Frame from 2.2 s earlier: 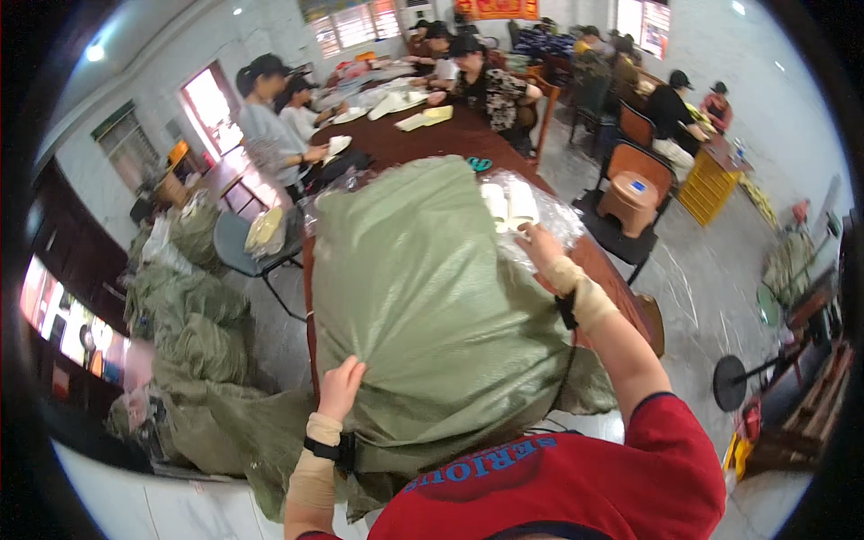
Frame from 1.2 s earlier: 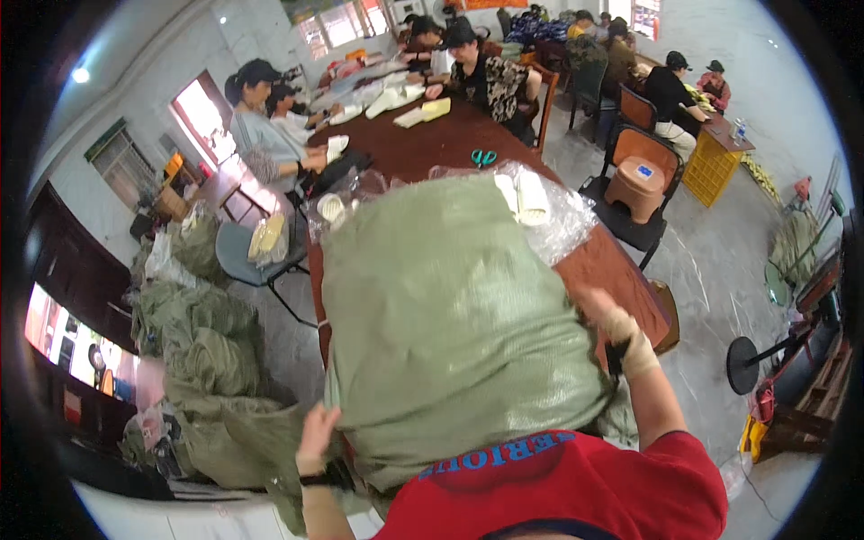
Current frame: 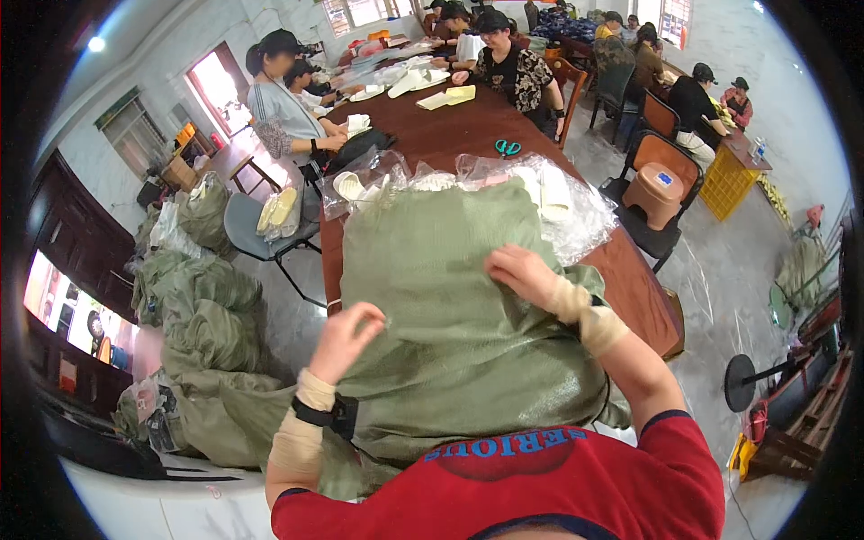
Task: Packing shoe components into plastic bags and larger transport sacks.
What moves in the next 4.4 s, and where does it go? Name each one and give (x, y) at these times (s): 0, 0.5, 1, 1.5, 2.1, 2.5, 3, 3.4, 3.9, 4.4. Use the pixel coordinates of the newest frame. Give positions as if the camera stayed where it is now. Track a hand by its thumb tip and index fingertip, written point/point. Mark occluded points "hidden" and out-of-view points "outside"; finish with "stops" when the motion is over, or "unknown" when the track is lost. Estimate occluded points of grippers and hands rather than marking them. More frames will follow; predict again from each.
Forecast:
large green woven sack: (452, 324) (457, 329) (456, 369) (471, 382) (481, 401) (467, 370) (465, 347) (427, 331) (402, 298) (419, 281)
left hand: (375, 323)/(371, 317) (359, 356)/(341, 332) (344, 505)/(343, 499) (438, 537)/(447, 528) outside outside (286, 320)/(287, 312) (368, 285)/(367, 281) (356, 204)/(353, 194) (392, 236)/(393, 210)
right hand: (498, 289)/(494, 282) (507, 315)/(503, 309) (511, 298)/(507, 288) (500, 317)/(492, 281) (481, 320)/(483, 281) (492, 315)/(486, 294) (519, 327)/(517, 321) (432, 263)/(433, 247) (395, 321)/(387, 313) (428, 212)/(441, 203)

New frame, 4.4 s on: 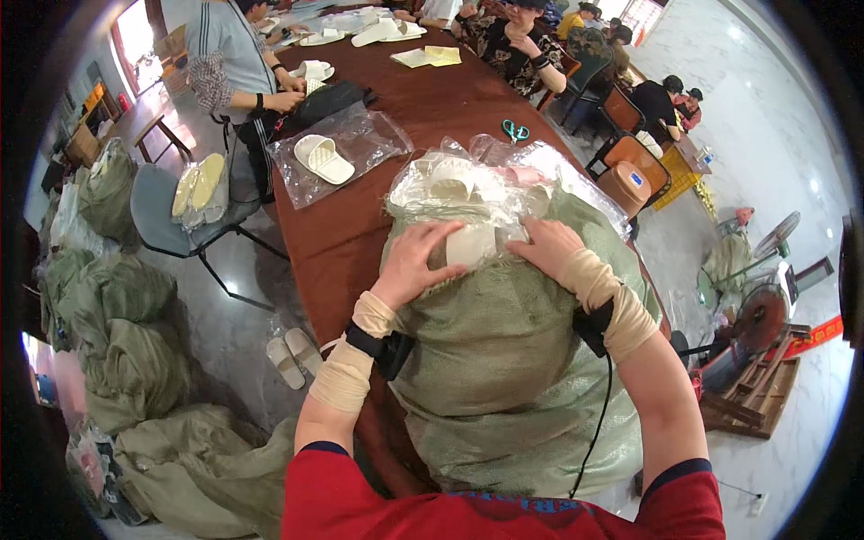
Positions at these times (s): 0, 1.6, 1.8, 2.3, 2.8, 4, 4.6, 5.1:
large green woven sack: (513, 337) (537, 333) (525, 343) (519, 348) (540, 344) (530, 335) (548, 329) (527, 331)
bunch of white slippers in clear bags: (459, 196) (459, 196) (459, 196) (459, 196) (449, 204) (418, 186) (431, 188) (421, 176)
left hand: (463, 270)/(458, 227) (420, 151)/(417, 168) (355, 171)/(373, 186) (348, 265)/(347, 254) (446, 195)/(428, 164) (463, 219)/(472, 178) (485, 267)/(495, 260) (405, 141)/(410, 137)
right hand: (519, 239)/(529, 226) (519, 373)/(503, 359) (514, 355)/(501, 347) (518, 353)/(503, 346) (510, 373)/(495, 363) (512, 340)/(508, 327) (500, 350)/(497, 334) (554, 348)/(544, 328)

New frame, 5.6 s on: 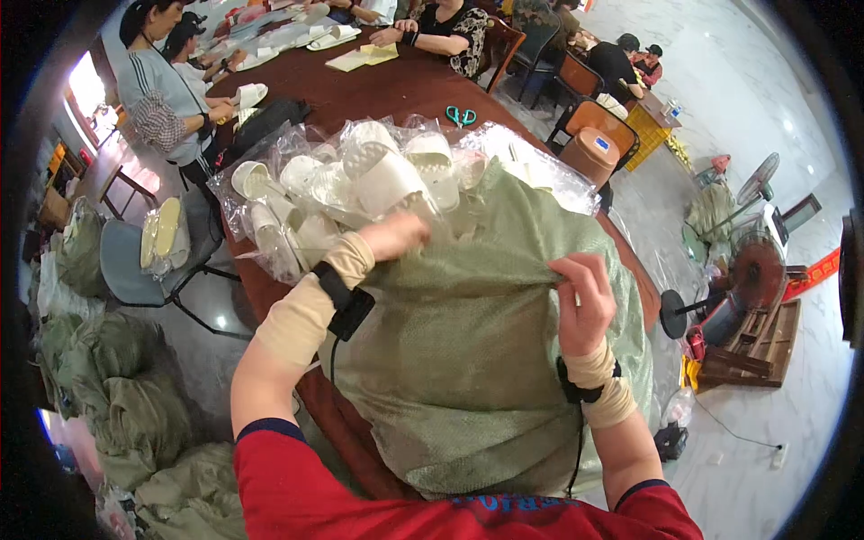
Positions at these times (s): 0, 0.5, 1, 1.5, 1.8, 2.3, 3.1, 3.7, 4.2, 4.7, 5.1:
large green woven sack: (486, 337) (517, 334) (489, 324) (512, 346) (519, 345) (493, 340) (508, 365) (598, 413) (492, 182) (541, 254) (604, 307)
bunch of white slippers in clear bags: (354, 189) (354, 189) (358, 174) (377, 190) (377, 190) (366, 177) (405, 133) stops
left hand: (423, 239)/(430, 236) (470, 254)/(476, 246) (368, 136)/(360, 133) (458, 303)/(474, 309) (454, 329)/(474, 314) (381, 144)/(364, 132) (429, 518)/(426, 505) (386, 538)/(372, 527) unknown
right hand: (562, 281)/(556, 265) (559, 284)/(551, 269) (580, 297)/(577, 283) (569, 296)/(561, 280) (570, 304)/(562, 290) (557, 305)/(554, 287) (646, 406)/(647, 397) (705, 345)/(697, 344) unknown

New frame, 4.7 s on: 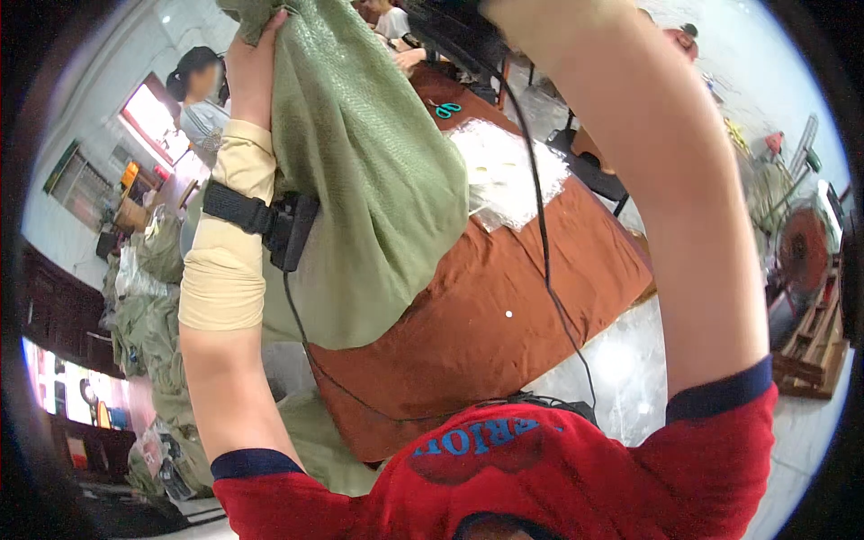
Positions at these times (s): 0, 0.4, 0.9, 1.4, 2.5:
large green woven sack: (358, 182) (352, 200) (314, 196) (312, 166) (338, 178)
left hand: (276, 12)/(274, 7) (324, 11)/(309, 10) (262, 298)/(251, 298) (306, 193)/(311, 180) (306, 211)/(307, 196)

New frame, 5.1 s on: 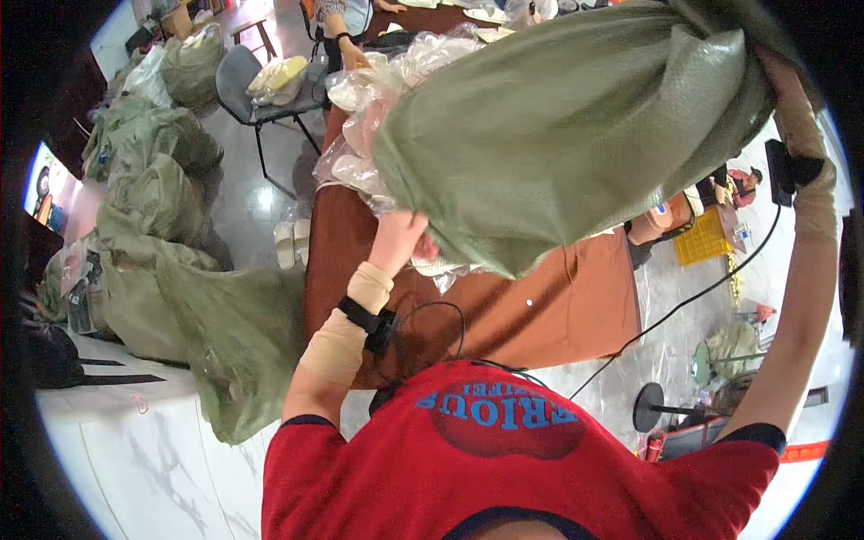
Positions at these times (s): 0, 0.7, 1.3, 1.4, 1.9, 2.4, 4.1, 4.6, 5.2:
large green woven sack: (567, 135) (613, 135) (639, 178) (618, 169) (642, 128) hidden hidden (622, 252) (587, 304)
pink slippers in clear bag: (362, 132) (362, 132) (362, 132) (362, 132) (433, 147) (421, 171) (399, 207) stops
left hand: (420, 210)/(423, 223) (403, 178)/(406, 206) (594, 162)/(574, 188) (627, 211)/(607, 213) (433, 137)/(431, 124) (491, 166)/(491, 150) (481, 68)/(488, 52) (521, 186)/(535, 188) (543, 229)/(545, 216)
right hand: (768, 78)/(760, 55) (825, 156)/(818, 143) (714, 208)/(728, 190) (599, 230)/(617, 204) (690, 163)/(699, 138) unknown

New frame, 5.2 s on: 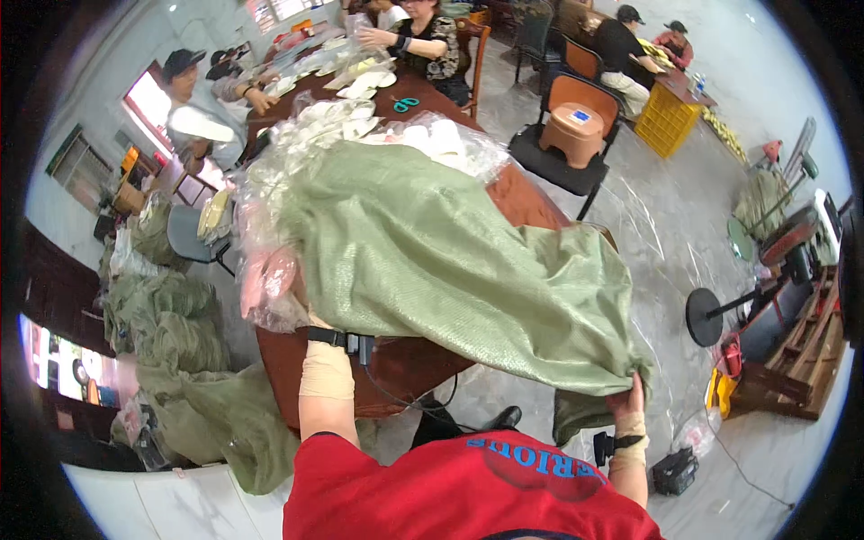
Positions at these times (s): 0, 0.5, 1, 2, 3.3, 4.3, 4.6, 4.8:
large green woven sack: (459, 270) (473, 253) (465, 253) (433, 264) (462, 177) (467, 220) (481, 224) (478, 238)
teal-handled scissors: (402, 103) (402, 103) (402, 103) (402, 103) (448, 123) (432, 167) (400, 194) (387, 204)
left hand: (346, 237)/(355, 223) (472, 303)/(475, 288) (363, 242)/(349, 252) (335, 256)/(322, 254) (312, 148)/(310, 149) (238, 116)/(248, 116) (247, 92)/(262, 89) (205, 103)/(220, 114)
right hand: (635, 370)/(616, 365) (604, 373)/(603, 372) (541, 202)/(533, 201) (408, 114)/(402, 104) (454, 134)/(434, 119) (449, 181)/(411, 169) (411, 204)/(363, 188) (404, 208)/(361, 203)

